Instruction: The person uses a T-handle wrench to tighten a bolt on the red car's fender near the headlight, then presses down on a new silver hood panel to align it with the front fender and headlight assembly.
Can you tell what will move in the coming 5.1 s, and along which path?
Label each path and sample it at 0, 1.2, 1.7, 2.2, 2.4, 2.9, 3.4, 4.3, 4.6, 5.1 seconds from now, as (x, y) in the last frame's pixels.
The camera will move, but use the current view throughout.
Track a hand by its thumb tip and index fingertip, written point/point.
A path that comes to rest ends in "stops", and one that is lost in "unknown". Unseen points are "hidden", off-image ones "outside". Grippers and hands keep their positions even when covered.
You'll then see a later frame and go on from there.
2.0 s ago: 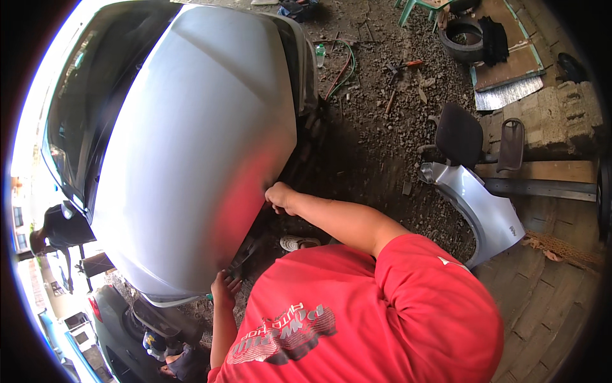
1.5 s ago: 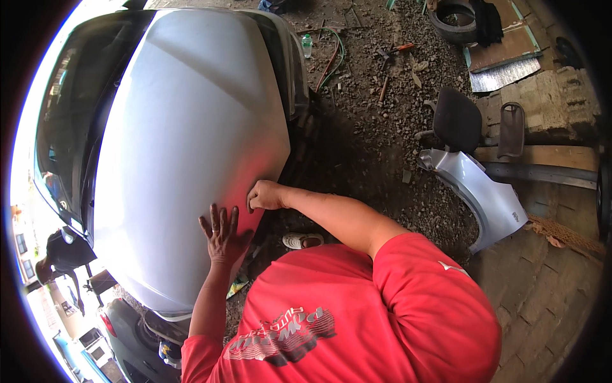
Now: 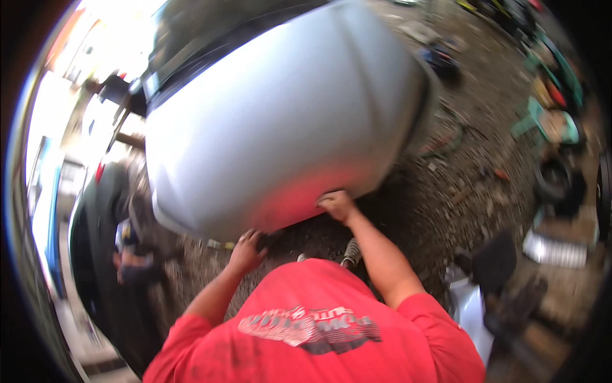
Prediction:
silver car hood: (277, 129) (276, 113) stops
left hand: (267, 251)/(262, 233) (231, 235)/(219, 227) (224, 227)/(213, 223) (219, 223)/(210, 221) (220, 224)/(210, 220) (199, 223)/(193, 221) (189, 187)/(182, 175) (185, 193)/(185, 184) (185, 192)/(185, 184) (191, 196)/(190, 186)
right hand: (322, 203)/(319, 205) (373, 270)/(378, 269) (347, 257)/(350, 256) (356, 267)/(358, 265) (356, 264)/(357, 263) (330, 235)/(327, 237) (237, 220)/(242, 226) (232, 225)/(239, 226) (231, 224)/(238, 227) (211, 236)/(220, 236)

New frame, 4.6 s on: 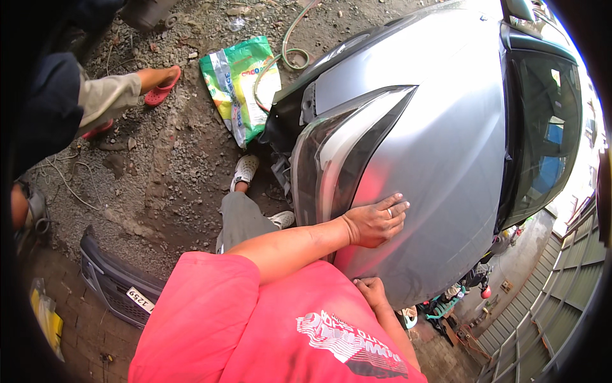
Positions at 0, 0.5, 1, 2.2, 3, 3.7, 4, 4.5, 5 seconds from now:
left hand: (390, 231)/(399, 218) (374, 217)/(389, 212) (374, 157)/(371, 133) (425, 291)/(439, 284) unknown
right hand: (355, 281)/(356, 290) (336, 279)/(336, 277) (366, 373)/(366, 365) (383, 324)/(380, 323) (407, 302)/(405, 300) (404, 300)/(402, 297) (402, 299)/(400, 296) (402, 300)/(400, 297) (411, 291)/(406, 282)

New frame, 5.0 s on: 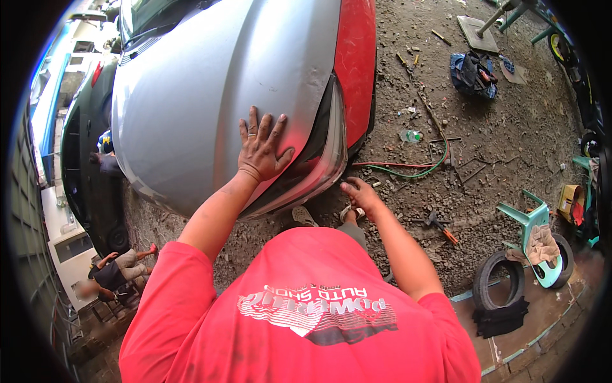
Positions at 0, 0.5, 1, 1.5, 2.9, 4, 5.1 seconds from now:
left hand: (291, 150)/(284, 116) (293, 154)/(283, 117) (296, 163)/(284, 117) (290, 160)/(280, 114) (299, 158)/(285, 113) (193, 275)/(190, 268) (136, 223)/(137, 221)
right hand: (339, 188)/(347, 181) (328, 183)/(331, 177) (328, 182)/(331, 177) (323, 181)/(328, 178) (344, 203)/(351, 202) (156, 216)/(160, 212) (129, 145)/(131, 145)

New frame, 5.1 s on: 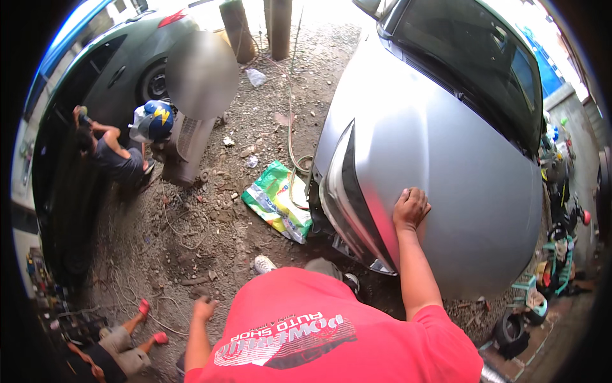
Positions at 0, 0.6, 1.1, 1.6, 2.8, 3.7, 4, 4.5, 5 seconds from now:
left hand: (215, 303)/(209, 298) (190, 222)/(190, 221) (188, 132)/(186, 131) (258, 80)/(260, 79) (293, 138)/(312, 132) (356, 133)/(349, 131) (357, 132)/(351, 129) (340, 166)/(360, 165) (315, 184)/(349, 183)
right hand: (406, 191)/(409, 193) (416, 200)/(420, 203) (378, 229)/(379, 239) (244, 217)/(242, 224) (200, 269)/(201, 270) (193, 267)/(190, 267) (221, 259)/(219, 261) (186, 238)/(185, 240) (182, 227)/(182, 230)

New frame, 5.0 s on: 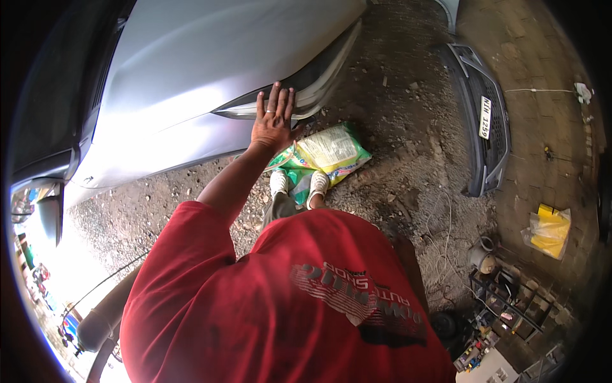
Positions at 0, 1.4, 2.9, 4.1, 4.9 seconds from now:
left hand: (305, 128)/(291, 89) (290, 128)/(306, 114) (382, 35)/(383, 29) outside outside
right hand: (394, 240)/(395, 240) (381, 216)/(379, 219) (444, 93)/(442, 94) (422, 2)/(422, 5) outside

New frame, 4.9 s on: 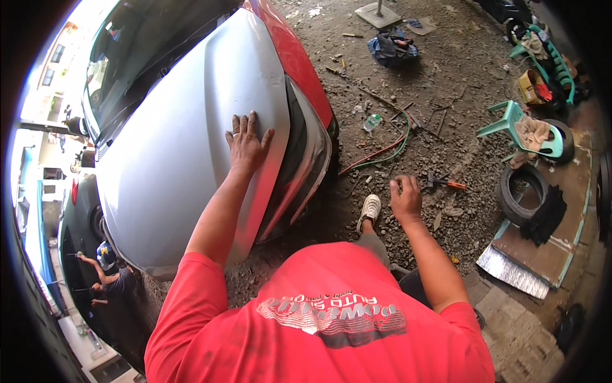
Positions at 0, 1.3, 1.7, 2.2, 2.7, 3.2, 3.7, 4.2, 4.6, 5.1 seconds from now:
left hand: (272, 131)/(250, 113) (271, 130)/(251, 111) (270, 128)/(250, 109) (271, 130)/(251, 110) (279, 137)/(258, 109) (279, 133)/(262, 109) (280, 132)/(265, 109) (279, 132)/(263, 108) (277, 130)/(266, 109) (284, 125)/(273, 106)
right hand: (392, 184)/(399, 181) (296, 137)/(302, 133) (292, 139)/(299, 134) (290, 143)/(298, 137) (289, 142)/(297, 136) (298, 138)/(301, 134) (300, 139)/(302, 134) (303, 136)/(306, 132) (361, 134)/(363, 136) (343, 116)/(345, 124)

